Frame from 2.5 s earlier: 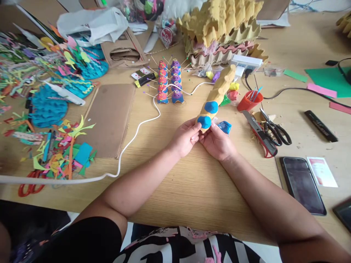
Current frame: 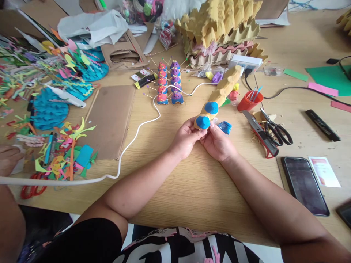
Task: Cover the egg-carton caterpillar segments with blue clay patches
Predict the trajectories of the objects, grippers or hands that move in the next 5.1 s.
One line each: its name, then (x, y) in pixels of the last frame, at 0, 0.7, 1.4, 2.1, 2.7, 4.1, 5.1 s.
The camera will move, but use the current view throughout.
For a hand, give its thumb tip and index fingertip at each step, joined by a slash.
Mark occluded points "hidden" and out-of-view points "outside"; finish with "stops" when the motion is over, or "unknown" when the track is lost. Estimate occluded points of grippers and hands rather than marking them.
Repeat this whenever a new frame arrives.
yellow egg-carton strip with blue clay patches: (219, 97) (217, 98) (217, 97) (207, 93) (212, 90) (213, 91) (212, 94)
left hand: (210, 129)/(204, 120) (208, 125)/(204, 120) (204, 123)/(204, 122) (198, 118)/(197, 127) (201, 121)/(196, 129) (203, 121)/(197, 130) (200, 117)/(200, 125)
right hand: (207, 119)/(206, 123) (208, 119)/(206, 123) (208, 119)/(205, 124) (208, 124)/(203, 129) (206, 125)/(202, 131) (207, 124)/(204, 131) (209, 121)/(203, 125)

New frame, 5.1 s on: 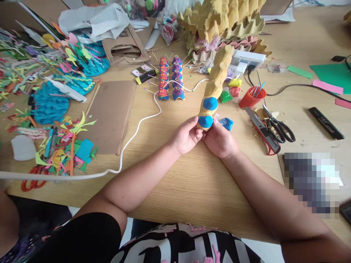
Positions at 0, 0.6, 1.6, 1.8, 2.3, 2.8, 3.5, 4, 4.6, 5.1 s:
yellow egg-carton strip with blue clay patches: (214, 88) (213, 91) (211, 95) (211, 94) (213, 92) (215, 91) (216, 88) (217, 86) stops
left hand: (202, 112)/(201, 121) (207, 115)/(203, 117) (209, 117)/(204, 119) (209, 117)/(204, 119) (209, 118)/(205, 120) (213, 123)/(207, 119) (209, 117)/(203, 121) (208, 120)/(202, 121) (202, 114)/(201, 123) (205, 116)/(200, 123)
right hand: (211, 115)/(204, 120) (211, 117)/(207, 121) (206, 118)/(207, 124) (205, 120)/(206, 126) (206, 120)/(205, 125) (210, 117)/(208, 125) (209, 119)/(207, 126) (209, 120)/(208, 127) (208, 119)/(207, 127) (205, 122)/(207, 128)

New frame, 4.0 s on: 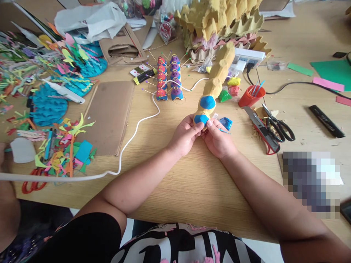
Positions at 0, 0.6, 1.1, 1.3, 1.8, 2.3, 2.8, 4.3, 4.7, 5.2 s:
left hand: (206, 121)/(200, 122) (200, 115)/(199, 123) (203, 116)/(198, 123) (200, 111)/(197, 125) (194, 105)/(195, 124) (200, 110)/(197, 123) (202, 112)/(198, 122) (207, 122)/(201, 122) (203, 116)/(198, 124) (202, 115)/(196, 125)

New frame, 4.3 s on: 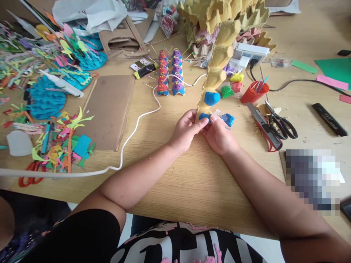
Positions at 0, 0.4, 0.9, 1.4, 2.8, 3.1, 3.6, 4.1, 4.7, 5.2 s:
yellow egg-carton strip with blue clay patches: (217, 74) (215, 75) (212, 76) (213, 78) (217, 80) (221, 80) (214, 82) (217, 81) (218, 81) (222, 71)
left hand: (211, 116)/(204, 117) (206, 111)/(200, 119) (205, 110)/(197, 120) (211, 114)/(202, 119) (211, 109)/(203, 117) (208, 113)/(203, 113) (209, 119)/(204, 108) (207, 118)/(204, 108) (207, 116)/(204, 108) (207, 118)/(201, 110)
right hand: (211, 113)/(204, 121) (210, 113)/(205, 121) (209, 114)/(204, 122) (209, 111)/(203, 120) (212, 110)/(206, 119) (213, 110)/(208, 118) (213, 112)/(208, 116) (214, 112)/(210, 115) (215, 111)/(210, 115) (208, 117)/(206, 126)

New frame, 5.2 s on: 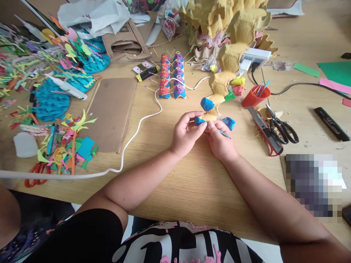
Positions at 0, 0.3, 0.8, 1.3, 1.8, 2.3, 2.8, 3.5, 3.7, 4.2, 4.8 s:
yellow egg-carton strip with blue clay patches: (223, 77) (224, 80) (229, 82) (229, 82) (220, 91) (211, 97) (211, 96) (208, 100) (207, 99) (204, 99) (211, 95)
left hand: (208, 123)/(202, 114) (207, 121)/(204, 113) (203, 118)/(203, 112) (201, 117)/(202, 113) (201, 117)/(205, 111) (209, 123)/(206, 113) (207, 121)/(207, 113) (210, 127)/(210, 112) (210, 126)/(210, 114) (209, 126)/(210, 115) (209, 131)/(214, 114)
right hand: (209, 122)/(206, 130) (210, 121)/(206, 128) (209, 121)/(205, 121) (207, 122)/(203, 122) (214, 116)/(208, 120) (214, 117)/(211, 121) (214, 116)/(211, 119) (216, 115)/(211, 116) (216, 115)/(211, 118) (215, 115)/(213, 117) (220, 112)/(217, 117)

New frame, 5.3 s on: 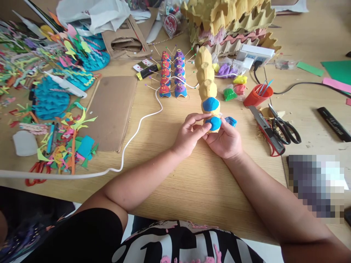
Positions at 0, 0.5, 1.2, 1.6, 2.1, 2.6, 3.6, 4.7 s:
left hand: (210, 124)/(209, 116) (203, 116)/(203, 119) (205, 116)/(207, 116) (208, 120)/(210, 114) (213, 125)/(209, 112) (214, 128)/(211, 113) (212, 124)/(213, 116) (208, 121)/(211, 117)

